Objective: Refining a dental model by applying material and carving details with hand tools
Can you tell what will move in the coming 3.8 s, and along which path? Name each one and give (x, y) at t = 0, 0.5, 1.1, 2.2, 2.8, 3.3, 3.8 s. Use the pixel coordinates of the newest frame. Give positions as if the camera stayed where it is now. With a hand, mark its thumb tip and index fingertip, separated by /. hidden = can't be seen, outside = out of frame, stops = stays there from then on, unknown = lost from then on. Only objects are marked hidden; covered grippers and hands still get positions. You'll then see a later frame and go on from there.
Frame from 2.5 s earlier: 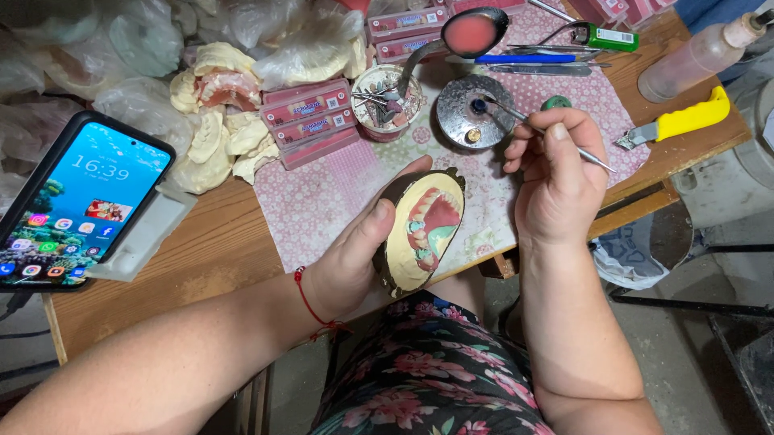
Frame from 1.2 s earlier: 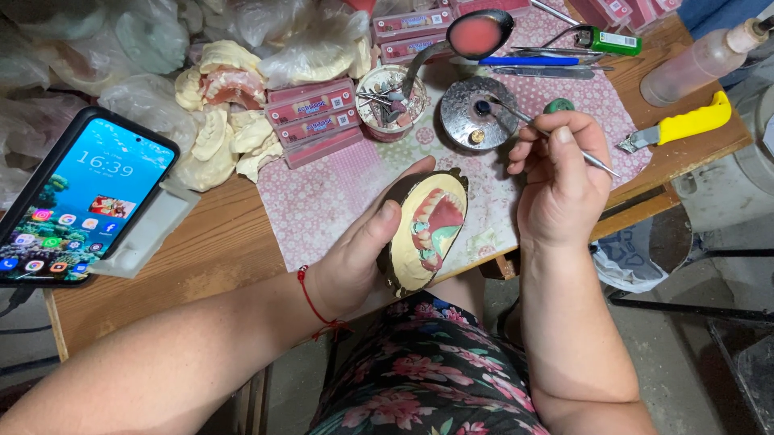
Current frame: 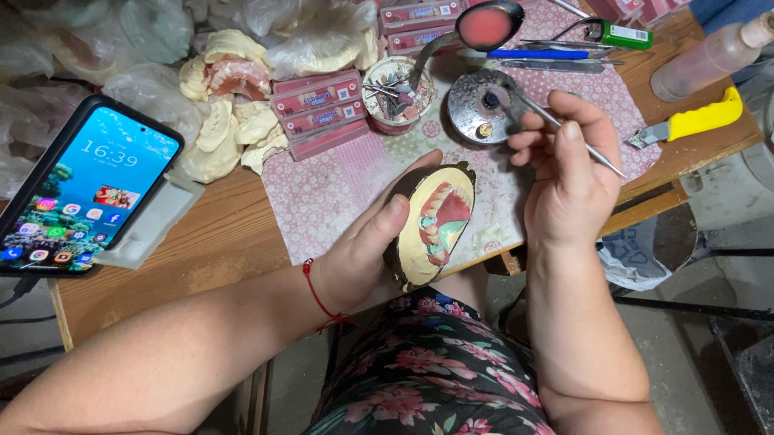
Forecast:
metal wax carving tool: (564, 129) (519, 263) (515, 266) (521, 264) (518, 249) (496, 267) (485, 267)
left hand: (404, 199)/(436, 160) (407, 201)/(435, 159) (406, 198)/(435, 159) (404, 202)/(440, 165) (403, 207)/(447, 174) (390, 206)/(448, 167) (386, 210)/(445, 165)
right hand: (565, 124)/(557, 103) (514, 266)/(494, 255) (509, 271)/(486, 257) (517, 276)/(497, 260) (527, 261)/(503, 249) (529, 286)/(487, 266) (525, 295)/(480, 265)

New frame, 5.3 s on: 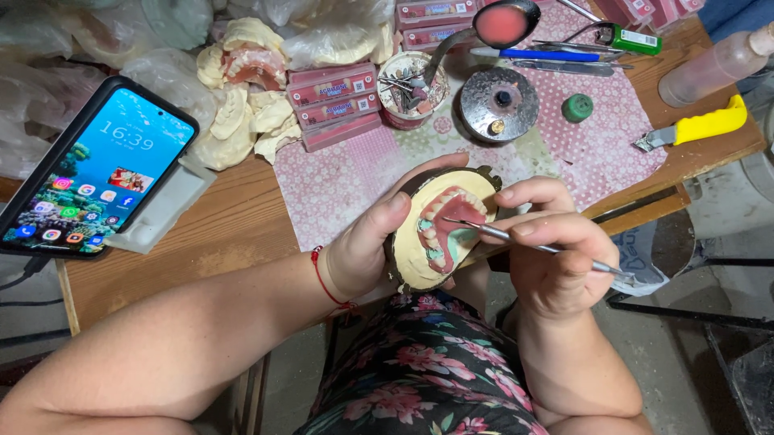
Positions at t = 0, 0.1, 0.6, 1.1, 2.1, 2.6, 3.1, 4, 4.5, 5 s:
dental model in metal flask: (443, 227) (443, 227) (441, 229) (435, 223) (438, 219) (439, 203) stops
metal wax carving tool: (536, 247) (536, 248) (532, 246) (487, 242) (614, 188) (575, 120) (582, 125) (573, 126) stops
left hand: (408, 199)/(462, 163) (407, 196)/(460, 163) (407, 194)/(461, 163) (398, 191)/(455, 161) (394, 190)/(453, 154) (410, 204)/(432, 138) (420, 211)/(429, 133) stops
right hand: (579, 267)/(520, 236) (561, 264)/(516, 238) (547, 254)/(514, 238) (460, 301)/(475, 261) (581, 175)/(590, 169) (581, 118)/(562, 99) (595, 123)/(571, 104) (588, 120)/(565, 109) stops

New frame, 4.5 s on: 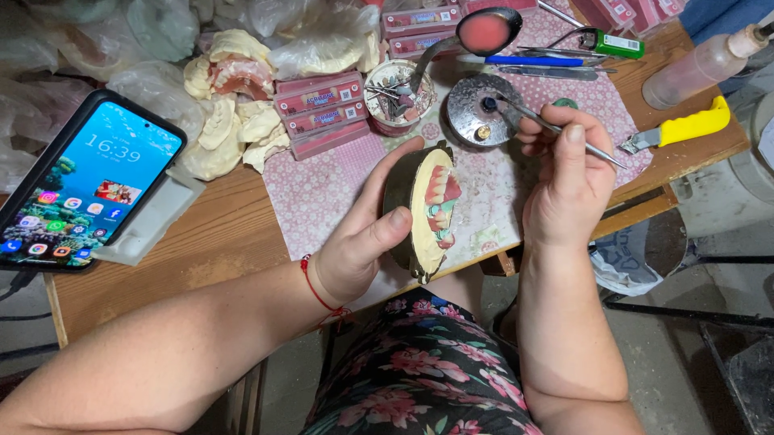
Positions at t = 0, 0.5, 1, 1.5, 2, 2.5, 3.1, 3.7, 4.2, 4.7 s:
dental model in metal flask: (421, 210) (423, 210) (425, 215) (426, 213) (426, 213) (427, 214) (431, 224) (434, 229) (435, 232) (433, 221)
metal wax carving tool: (560, 132) (561, 132) (562, 133) (601, 266) (554, 276) (562, 278) (574, 244) (555, 228) (552, 228) (551, 283)
left hand: (407, 215)/(417, 145) (410, 216)/(417, 146) (416, 229)/(421, 147) (423, 232)/(419, 145) (424, 234)/(418, 147) (427, 236)/(419, 148) (428, 240)/(427, 157) (423, 233)/(438, 164) (429, 234)/(443, 169) (428, 227)/(428, 159)
right hand: (574, 127)/(552, 116) (574, 126)/(553, 117) (576, 127)/(554, 118) (588, 262)/(559, 245) (555, 280)/(533, 257) (555, 275)/(533, 261) (579, 246)/(554, 234) (569, 231)/(545, 231) (572, 227)/(542, 230) (556, 290)/(533, 270)

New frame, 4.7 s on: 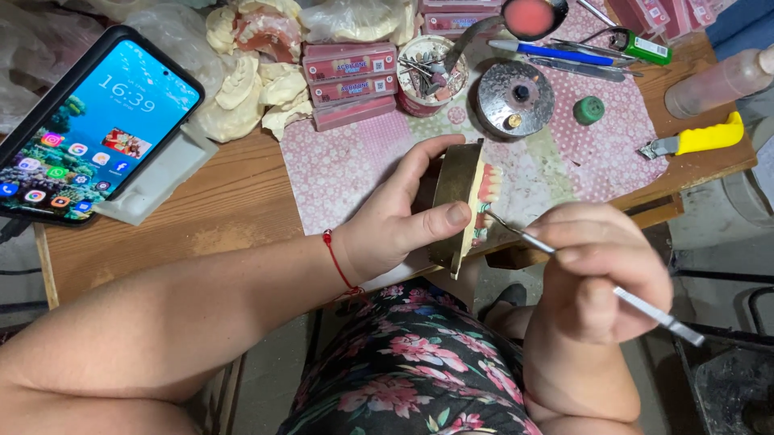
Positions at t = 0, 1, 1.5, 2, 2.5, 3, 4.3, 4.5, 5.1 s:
dental model in metal flask: (464, 205) (459, 202) (460, 202) (457, 201) (460, 201) (447, 172) (444, 185) (447, 190) (459, 196)
metal wax carving tool: (590, 275) (529, 309) (523, 306) (520, 303) (537, 302) (621, 284) (590, 124) (591, 125) (593, 129)
left hand: (464, 210)/(462, 142) (459, 205)/(458, 142) (459, 203)/(457, 142) (457, 204)/(455, 140) (461, 207)/(458, 139) (476, 248)/(429, 101) (442, 200)/(436, 110) (429, 185)/(444, 115) (453, 247)/(447, 117)
right hand: (599, 282)/(568, 261) (515, 325)/(511, 292) (510, 318)/(502, 289) (507, 313)/(501, 282) (533, 330)/(533, 293) (651, 308)/(604, 268) (608, 120)/(582, 105) (608, 119)/(584, 105) (613, 128)/(590, 112)

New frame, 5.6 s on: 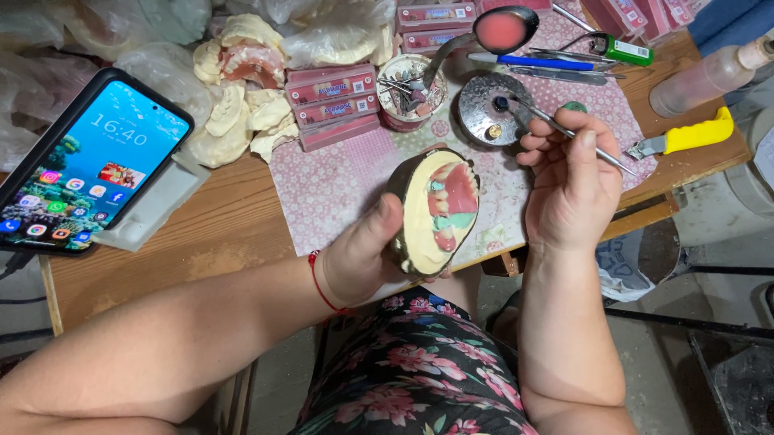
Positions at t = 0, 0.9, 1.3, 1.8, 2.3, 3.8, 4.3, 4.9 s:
dental model in metal flask: (433, 211) (437, 227) (436, 230) (436, 230) (437, 231) (435, 233) (436, 232) (438, 226)
metal wax carving tool: (572, 135) (570, 135) (595, 206) (552, 251) (550, 238) (538, 255) (543, 255) (612, 231)
left hand: (390, 188)/(463, 220) (412, 208)/(466, 178) (409, 223)/(465, 170) (418, 221)/(465, 171) (419, 217)/(463, 173) (413, 219)/(466, 173) (413, 216)/(465, 174) (401, 200)/(459, 171)
right hand: (589, 135)/(567, 118) (589, 135)/(565, 120) (634, 199)/(595, 200) (568, 252)/(535, 248) (564, 232)/(532, 236) (564, 258)/(526, 251) (573, 258)/(530, 252) (620, 233)/(593, 220)

